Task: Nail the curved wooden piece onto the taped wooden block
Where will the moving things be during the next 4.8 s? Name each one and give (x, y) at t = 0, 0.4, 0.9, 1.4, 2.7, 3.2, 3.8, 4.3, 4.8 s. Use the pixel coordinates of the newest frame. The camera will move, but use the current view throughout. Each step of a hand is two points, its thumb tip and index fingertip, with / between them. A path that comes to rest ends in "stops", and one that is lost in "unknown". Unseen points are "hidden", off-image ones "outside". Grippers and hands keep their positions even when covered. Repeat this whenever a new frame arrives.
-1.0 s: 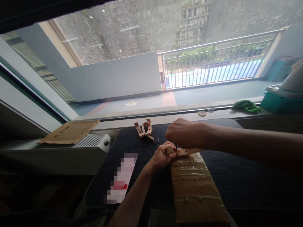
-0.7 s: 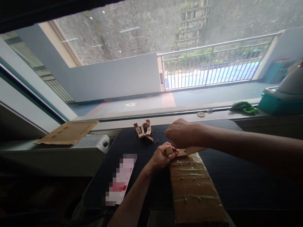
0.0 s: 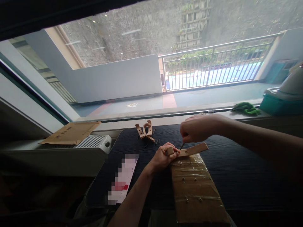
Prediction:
curved wooden hook piece: (186, 153) (186, 152) (186, 152) (187, 158) hidden (186, 161) (182, 159) stops
taped wooden block: (196, 190) (196, 190) (194, 188) (207, 188) hidden (192, 159) (199, 174) (205, 188) (205, 188)
black-handled screwdriver: (183, 143) (202, 145) (201, 142) (202, 143) hidden (206, 146) (190, 156) stops
left hand: (180, 154)/(180, 155) (180, 154)/(181, 154) (179, 156)/(180, 152) (182, 163)/(182, 160) unknown
right hand: (186, 140)/(190, 141) (201, 152)/(205, 151) (200, 147)/(204, 152) (201, 146)/(204, 152) unknown

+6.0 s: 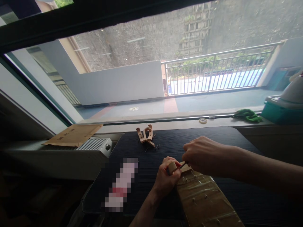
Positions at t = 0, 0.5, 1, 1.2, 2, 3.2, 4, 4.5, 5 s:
curved wooden hook piece: (183, 168) (183, 167) (185, 167) (185, 167) (184, 167) (185, 167) (188, 164) (175, 167) (188, 165)
black-handled screwdriver: (184, 165) (182, 164) (180, 162) (179, 160) (179, 161) (180, 161) (188, 144) (184, 161) (201, 141)
left hand: (179, 171)/(180, 167) (182, 170)/(180, 171) (182, 170)/(179, 172) (182, 169)/(179, 172) (182, 169)/(180, 173) (182, 169)/(181, 171) (183, 170)/(183, 168) (182, 174)/(181, 166) (182, 177)/(178, 162)
right hand: (192, 161)/(194, 165) (190, 160)/(189, 164) (184, 159)/(185, 159) (186, 156)/(183, 158) (180, 159)/(182, 157) (184, 158)/(182, 160) (194, 149)/(192, 150) (182, 168)/(181, 166) (195, 149)/(193, 147)

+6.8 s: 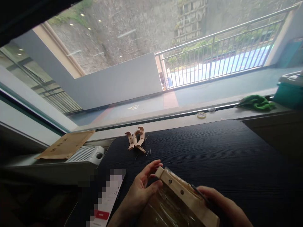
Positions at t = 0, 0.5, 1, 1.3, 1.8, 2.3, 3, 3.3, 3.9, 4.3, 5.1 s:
curved wooden hook piece: (182, 192) (177, 189) (183, 185) (177, 179) (177, 179) (176, 178) (174, 180) (175, 180) (176, 180) stops
taped wooden block: (173, 207) (175, 192) (180, 202) (186, 219) outside outside stops
black-handled screwdriver: hidden hidden (205, 179) (191, 162) (178, 173) (170, 177) (164, 179) stops
left hand: (161, 182)/(161, 164) (166, 174)/(166, 171) (165, 174)/(165, 171) (163, 179)/(164, 173) (170, 185)/(168, 174) (170, 184)/(170, 179) (170, 187)/(169, 178) (170, 189)/(170, 179) (171, 184)/(169, 181) (171, 185)/(169, 180) (171, 186)/(170, 182)

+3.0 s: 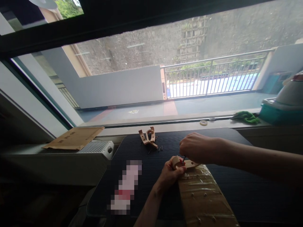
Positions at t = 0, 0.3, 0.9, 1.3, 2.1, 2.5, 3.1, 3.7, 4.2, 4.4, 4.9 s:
right hand: (190, 154)/(189, 159) (192, 155)/(190, 160) (190, 157)/(189, 159) (188, 154)/(188, 157) (190, 156)/(191, 157) (189, 157)/(184, 154) (185, 151)/(186, 155) (186, 156)/(186, 157) (186, 155)/(188, 158) (185, 155)/(187, 157) (187, 154)/(184, 154)

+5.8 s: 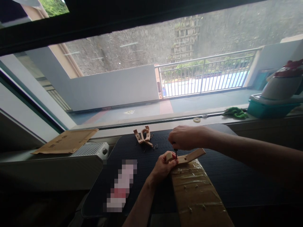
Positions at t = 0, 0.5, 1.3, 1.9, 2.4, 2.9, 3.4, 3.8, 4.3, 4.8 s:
left hand: (180, 161)/(178, 159) (180, 161)/(178, 160) (179, 161)/(177, 160) (179, 161)/(177, 160) (179, 161)/(177, 160) (179, 166)/(178, 159) (179, 167)/(177, 160) (179, 167)/(176, 154) (177, 165)/(176, 151) (176, 164)/(177, 157)

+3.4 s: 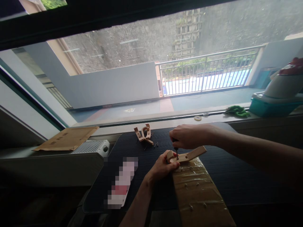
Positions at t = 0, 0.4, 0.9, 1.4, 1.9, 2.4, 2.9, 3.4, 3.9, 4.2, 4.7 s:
black-handled screwdriver: (176, 146) (176, 148) (177, 149) (176, 149) (177, 148) (178, 150) (177, 152) (178, 151) (177, 149) (178, 147) (178, 146)
left hand: (180, 165)/(178, 158) (180, 165)/(177, 152) (178, 163)/(177, 149) (177, 162)/(177, 155) (177, 162)/(178, 155) (177, 162)/(177, 154) (178, 162)/(178, 156) (178, 162)/(178, 155) stops
right hand: (176, 144)/(177, 146) (179, 146)/(177, 149) (177, 147)/(179, 148) (178, 146)/(179, 150) (180, 147)/(178, 151) (177, 148)/(179, 149) (178, 150)/(184, 155) (181, 149)/(182, 152) (178, 150)/(179, 151) (182, 147)/(180, 150) (181, 146)/(177, 148)

